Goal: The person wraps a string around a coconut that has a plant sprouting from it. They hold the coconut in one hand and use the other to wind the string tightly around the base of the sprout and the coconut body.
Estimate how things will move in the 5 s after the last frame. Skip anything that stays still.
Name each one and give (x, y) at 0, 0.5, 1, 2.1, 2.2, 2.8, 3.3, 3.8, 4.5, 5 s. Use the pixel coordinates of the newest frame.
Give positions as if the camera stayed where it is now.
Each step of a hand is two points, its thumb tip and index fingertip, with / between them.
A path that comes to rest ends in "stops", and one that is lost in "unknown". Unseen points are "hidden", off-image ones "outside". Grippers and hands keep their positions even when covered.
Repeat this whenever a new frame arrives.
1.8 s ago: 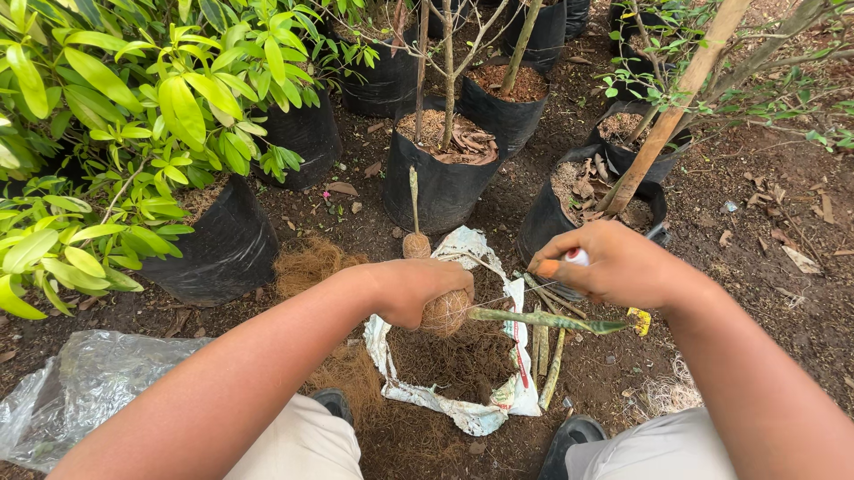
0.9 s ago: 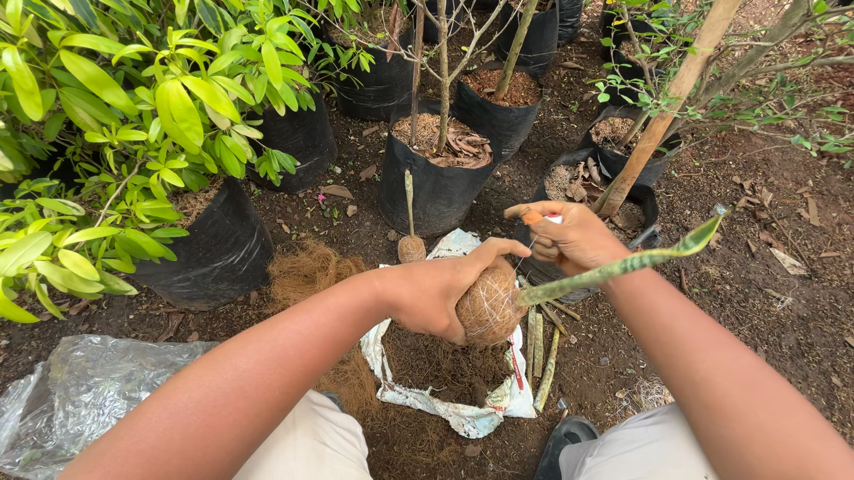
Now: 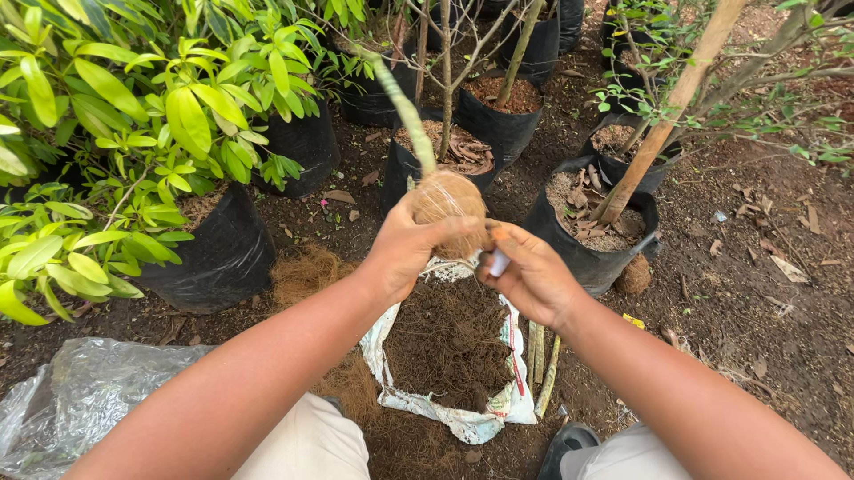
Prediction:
coconut-fiber ball with a sprouting leaf: (448, 213) (431, 208) (431, 210) (443, 222) (451, 229) (468, 242) (486, 268) (479, 294) (493, 296) (474, 267)
spool of white thread: (499, 263) (504, 285) (476, 324) (482, 325) (487, 316) (523, 263) (528, 256) (559, 250) (594, 208) (551, 227)
left hand: (470, 221)/(453, 184) (444, 204)/(432, 172) (446, 199)/(438, 178) (464, 238)/(445, 197) (476, 248)/(454, 198) (494, 269)/(479, 233) (504, 307)/(497, 251) (479, 324)/(494, 273) (488, 298)/(523, 266) (450, 254)/(511, 231)
right hand: (501, 231)/(491, 236) (522, 257)/(509, 283) (444, 328)/(468, 344) (447, 328)/(476, 326) (461, 322)/(451, 298) (492, 262)/(495, 238) (493, 259)/(501, 235) (519, 253)/(522, 237) (567, 181)/(599, 166) (523, 207)/(526, 207)

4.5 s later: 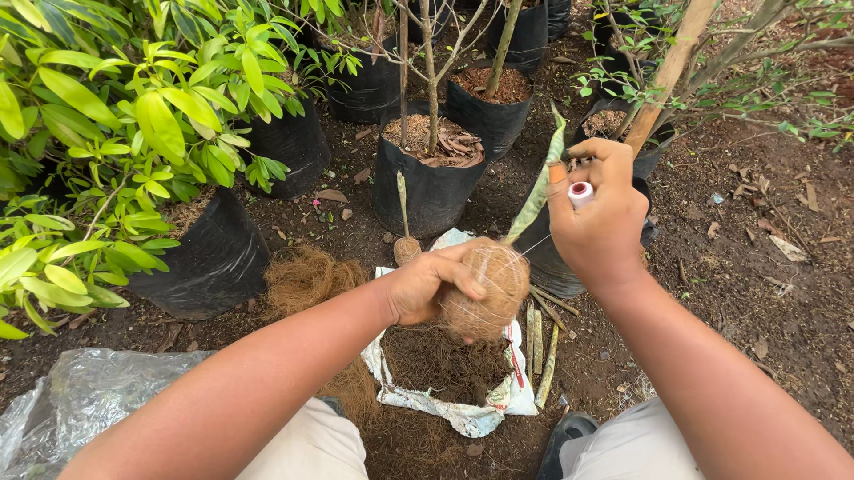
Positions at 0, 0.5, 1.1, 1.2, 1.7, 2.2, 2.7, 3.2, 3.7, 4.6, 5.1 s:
coconut-fiber ball with a sprouting leaf: (483, 288) (462, 259) (447, 216) (439, 210) (420, 198) (426, 199) (456, 238) (452, 262) (436, 268) (453, 285) (482, 283)
spool of white thread: (580, 195) (540, 216) (500, 245) (497, 245) (510, 235) (481, 276) (512, 261) (509, 262) (497, 279) (519, 240) (513, 223)
left hand: (477, 291)/(512, 256) (436, 248)/(498, 221) (428, 186)/(473, 190) (418, 185)/(447, 178) (401, 170)/(423, 170) (418, 178)/(427, 175) (478, 268)/(464, 225) (473, 300)/(461, 247) (431, 302)/(442, 248) (434, 314)/(468, 272) (476, 319)/(491, 248)
right hand: (552, 169)/(583, 152) (511, 197)/(514, 197) (498, 211)/(483, 209) (499, 209)/(485, 201) (482, 229)/(481, 218) (447, 283)/(450, 259) (477, 262)/(481, 238) (471, 258)/(475, 249) (467, 279)/(469, 265) (484, 249)/(486, 215) (484, 222)/(495, 190)

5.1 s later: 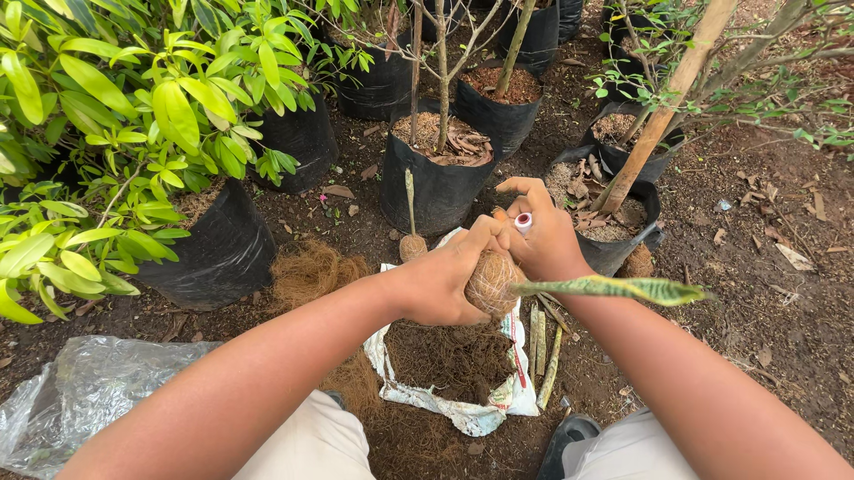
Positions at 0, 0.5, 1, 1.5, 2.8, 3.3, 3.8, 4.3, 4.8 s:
coconut-fiber ball with a sprouting leaf: (491, 283) (492, 240) (435, 202) (428, 208) (466, 254) (479, 276) (464, 274) (464, 284) (500, 284)
spool of white thread: (523, 223) (530, 222) (538, 221) (476, 282) (530, 247) (534, 221) (532, 250) (537, 264) (553, 216)
left hand: (483, 318)/(501, 248) (509, 238)/(504, 200) (423, 165)/(446, 175) (422, 171)/(437, 182) (469, 211)/(445, 232) (513, 262)/(470, 256) (473, 307)/(465, 251) (444, 299)/(490, 248) (497, 323)/(522, 251)
right hand: (494, 221)/(506, 189) (527, 202)/(514, 206) (554, 183)/(522, 200) (444, 301)/(452, 294) (502, 248)/(508, 228) (513, 219)/(520, 203) (503, 254)/(511, 245) (509, 269)/(505, 260) (525, 217)/(530, 205)

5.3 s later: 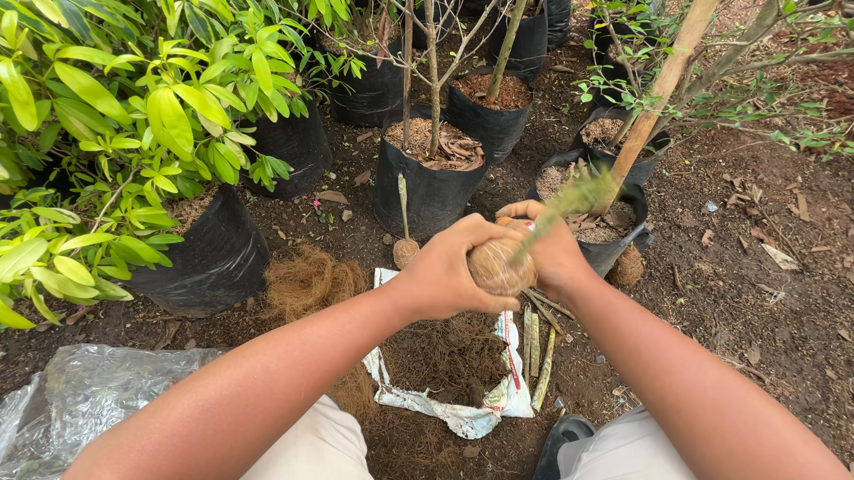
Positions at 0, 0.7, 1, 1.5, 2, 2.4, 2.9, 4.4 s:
coconut-fiber ball with a sprouting leaf: (500, 265) (444, 224) (433, 210) (432, 209) (429, 218) (434, 225) (449, 281) (429, 285)
spool of white thread: (531, 231) (511, 250) (506, 248) (504, 247) (514, 245) (523, 242) (536, 238) (500, 269)
left hand: (510, 309)/(511, 244) (436, 187)/(446, 185) (420, 181)/(434, 179) (437, 182)/(439, 181) (437, 188)/(439, 199) (458, 210)/(432, 198) (467, 228)/(475, 240) (413, 317)/(440, 270)
right hand: (500, 225)/(501, 218) (507, 209)/(504, 211) (496, 214)/(493, 214) (498, 218)/(494, 215) (477, 251)/(460, 255) (472, 259)/(472, 260) (495, 239)/(500, 227) (469, 282)/(469, 279)

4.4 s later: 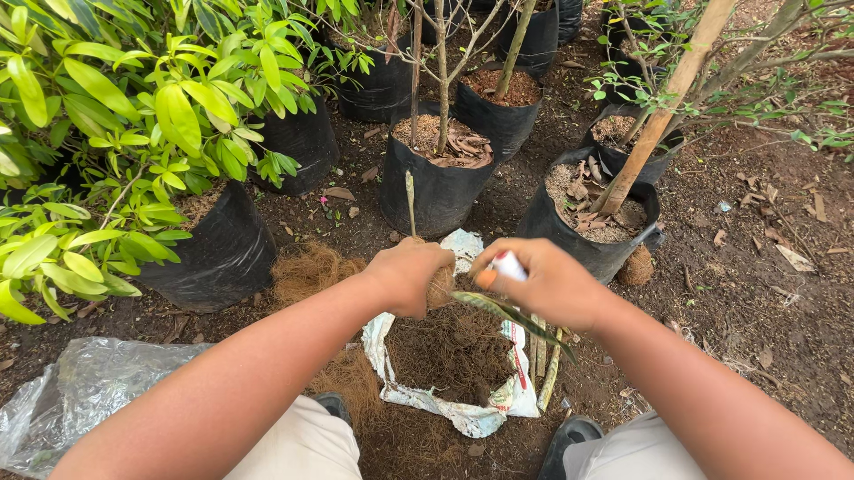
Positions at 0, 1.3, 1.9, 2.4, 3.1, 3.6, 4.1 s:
coconut-fiber ball with a sprouting leaf: (436, 283) (454, 229) (446, 219) (471, 236) (455, 248) (448, 285) (445, 286)
spool of white thread: (508, 268) (513, 226) (492, 281) (486, 313) (499, 276) (532, 254) (527, 267)
left hand: (420, 314)/(447, 267) (447, 192)/(467, 200) (438, 180)/(453, 194) (480, 198)/(478, 205) (484, 243)/(458, 244) (485, 254)/(460, 256) (477, 318)/(448, 274)
right hand: (477, 281)/(477, 277) (511, 207)/(508, 204) (460, 293)/(452, 293) (451, 325)/(442, 328) (464, 282)/(459, 264) (495, 243)/(497, 255) (488, 270)/(489, 279)

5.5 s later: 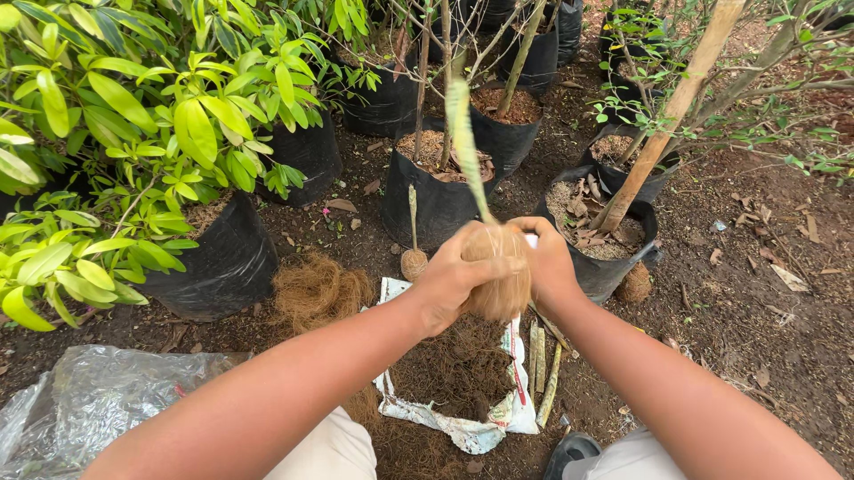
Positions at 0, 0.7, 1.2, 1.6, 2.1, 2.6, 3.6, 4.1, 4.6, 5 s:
coconut-fiber ball with a sprouting leaf: (495, 269) (457, 236) (460, 242) (462, 250) (484, 286) (472, 281) (492, 292) (483, 305) (476, 278) (465, 259)
spool of white thread: (530, 241) (526, 267) (492, 337) (519, 308) (541, 259) (562, 252) (549, 235) (560, 235) (556, 248) hidden
left hand: (512, 262)/(509, 234) (447, 197)/(462, 205) (480, 219)/(462, 209) (479, 233)/(473, 230) (509, 326)/(491, 263) (467, 240)/(476, 258) (516, 269)/(497, 254) (483, 275)/(505, 259) (459, 235)/(516, 235) (438, 209)/(499, 219)
right hand: (505, 234)/(510, 227) (490, 272)/(490, 266) (461, 358)/(447, 352) (478, 310)/(467, 300) (512, 248)/(515, 217) (529, 233)/(538, 211) (524, 218)/(545, 196) (528, 216)/(533, 203) (544, 204)/(541, 207) (529, 216)/(527, 216)

